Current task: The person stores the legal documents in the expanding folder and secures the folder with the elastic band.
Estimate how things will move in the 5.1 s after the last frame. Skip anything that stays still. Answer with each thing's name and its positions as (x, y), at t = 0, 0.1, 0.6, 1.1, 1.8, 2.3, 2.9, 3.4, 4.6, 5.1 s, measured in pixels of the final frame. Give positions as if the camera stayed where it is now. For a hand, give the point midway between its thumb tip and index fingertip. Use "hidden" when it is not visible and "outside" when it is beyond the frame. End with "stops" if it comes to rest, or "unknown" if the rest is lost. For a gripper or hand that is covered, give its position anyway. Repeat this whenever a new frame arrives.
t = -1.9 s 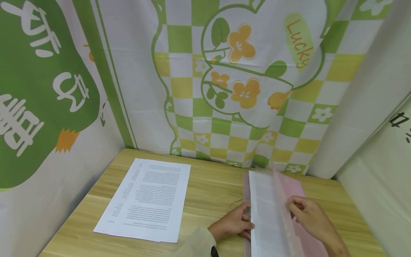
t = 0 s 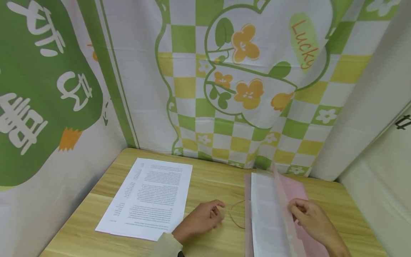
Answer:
white printed document: (150, 198) (150, 198) (150, 198) (150, 198) (152, 198) (153, 198) (155, 198) (156, 198) (161, 192) (174, 193)
left hand: (228, 210) (220, 204) (183, 199) (149, 197) (141, 207) (140, 205) (141, 198) (136, 198) (137, 195) (149, 194)

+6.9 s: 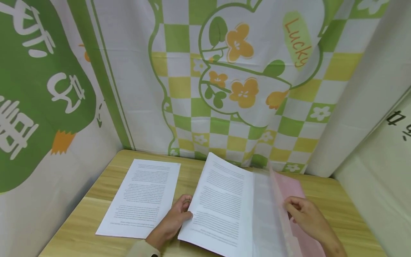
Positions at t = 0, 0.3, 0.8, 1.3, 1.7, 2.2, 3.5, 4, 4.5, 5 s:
white printed document: (220, 206) (225, 205) (227, 203) (226, 202) (228, 201) (228, 201) (243, 205) (247, 209) (250, 210) (256, 211)
left hand: (198, 206) (202, 204) (204, 200) (202, 198) (205, 194) (204, 191) (221, 199) (227, 201) (229, 203) (237, 207)

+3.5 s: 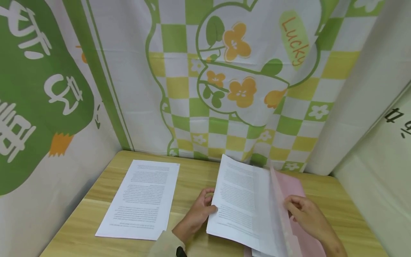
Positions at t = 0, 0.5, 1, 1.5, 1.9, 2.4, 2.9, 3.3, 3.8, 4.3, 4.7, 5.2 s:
white printed document: (242, 204) (246, 208) (249, 209) (255, 210) (259, 211) (261, 211) (264, 212) (266, 212) (268, 214) (267, 214) stops
left hand: (220, 198) (226, 201) (228, 203) (236, 206) (243, 210) (247, 211) (252, 213) (254, 210) (258, 211) (255, 212) (249, 209) (220, 203)

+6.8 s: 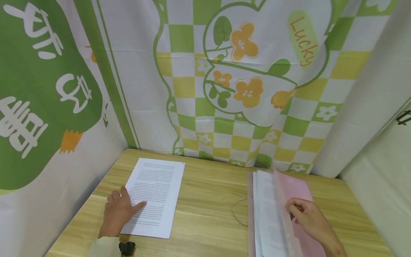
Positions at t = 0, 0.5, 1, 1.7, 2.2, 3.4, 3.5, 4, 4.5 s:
white printed document: (148, 196) (148, 196) (149, 198) (156, 198) (162, 197) (203, 205) (206, 206) (218, 207) (225, 206)
left hand: (137, 195) (135, 195) (130, 193) (139, 196) (145, 194) (185, 197) (187, 198) (200, 199) (207, 198)
right hand: (287, 204) (287, 205) (286, 205) (284, 206) (281, 207) (278, 209) (277, 209) (275, 211) (275, 211)

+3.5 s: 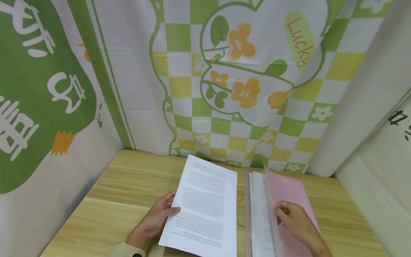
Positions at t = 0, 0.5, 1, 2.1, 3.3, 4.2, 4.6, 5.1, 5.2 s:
white printed document: (204, 207) (215, 208) (222, 207) (235, 207) (246, 208) (251, 210) (255, 212) (258, 212) (258, 211)
left hand: (184, 199) (197, 200) (204, 199) (219, 198) (232, 200) (244, 203) (250, 206) (255, 206) (257, 206)

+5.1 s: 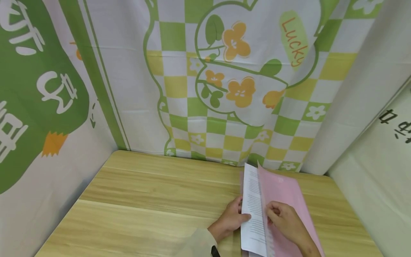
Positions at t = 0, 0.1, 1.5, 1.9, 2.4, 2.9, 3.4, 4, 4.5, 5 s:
thin elastic band loop: hidden hidden (227, 207) (227, 207) (227, 207) hidden hidden (230, 212) (230, 213) (236, 214)
left hand: (251, 205) (253, 205) (262, 212) (258, 210) (259, 211) (254, 208) (245, 205) (235, 204) (236, 204) (240, 206)
right hand: (267, 210) (267, 210) (267, 211) (265, 212) (264, 211) (261, 211) (256, 210) (265, 210) (272, 210) (269, 210)

